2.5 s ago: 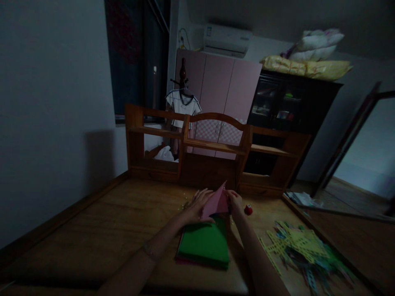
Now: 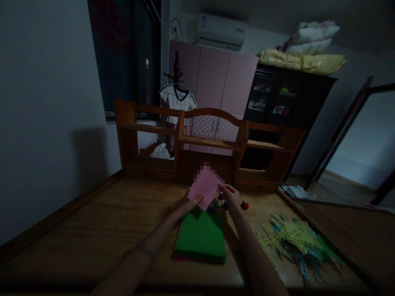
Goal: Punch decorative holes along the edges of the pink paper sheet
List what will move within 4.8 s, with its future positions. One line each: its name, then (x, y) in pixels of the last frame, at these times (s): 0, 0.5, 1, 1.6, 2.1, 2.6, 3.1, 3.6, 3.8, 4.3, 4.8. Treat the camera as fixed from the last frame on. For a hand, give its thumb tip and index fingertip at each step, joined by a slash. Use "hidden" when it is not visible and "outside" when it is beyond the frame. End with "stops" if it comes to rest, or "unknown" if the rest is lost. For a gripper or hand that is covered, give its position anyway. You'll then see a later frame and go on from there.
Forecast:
pink paper sheet: (205, 187) (181, 175) (187, 175) (191, 177) (191, 177) (189, 177) (192, 177) (199, 179) (198, 178) (200, 179) (202, 179)
green craft punch: (208, 202) (208, 202) (208, 202) (208, 202) (208, 202) (207, 200) (211, 187) (216, 183) (215, 182) (213, 188) (214, 189)
right hand: (222, 185)/(221, 187) (235, 182)/(223, 186) (223, 185)/(221, 191) (215, 193)/(218, 194) (218, 193)/(215, 194) (207, 207)/(207, 198) (213, 190)/(213, 186) (216, 189)/(217, 183) (218, 187)/(217, 183) (213, 193)/(214, 188) (215, 190)/(213, 190)

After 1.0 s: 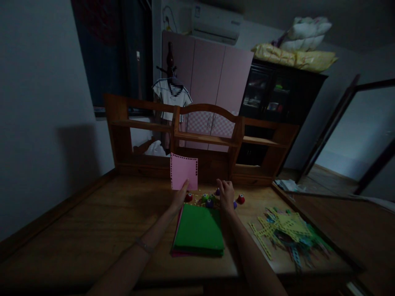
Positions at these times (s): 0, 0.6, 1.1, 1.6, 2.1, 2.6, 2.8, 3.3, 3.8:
pink paper sheet: (184, 173) (187, 174) (188, 175) (186, 175) (189, 175) (196, 177) (194, 175) (197, 176) (199, 176)
green craft punch: (206, 198) (206, 198) (206, 198) (205, 196) (208, 183) (213, 180) (212, 179) (211, 185) (212, 185)
left hand: (188, 181)/(189, 186) (191, 183)/(192, 192) (192, 184)/(191, 195) (189, 182)/(190, 193) (190, 182)/(192, 188) (197, 183)/(198, 191) (195, 183)/(196, 188) unknown
right hand: (220, 182)/(218, 187) (212, 189)/(215, 190) (215, 190)/(212, 191) (205, 204)/(204, 195) (210, 187)/(210, 182) (213, 185)/(214, 179) (215, 184)/(214, 179) (210, 189)/(211, 184) (212, 187)/(210, 186)

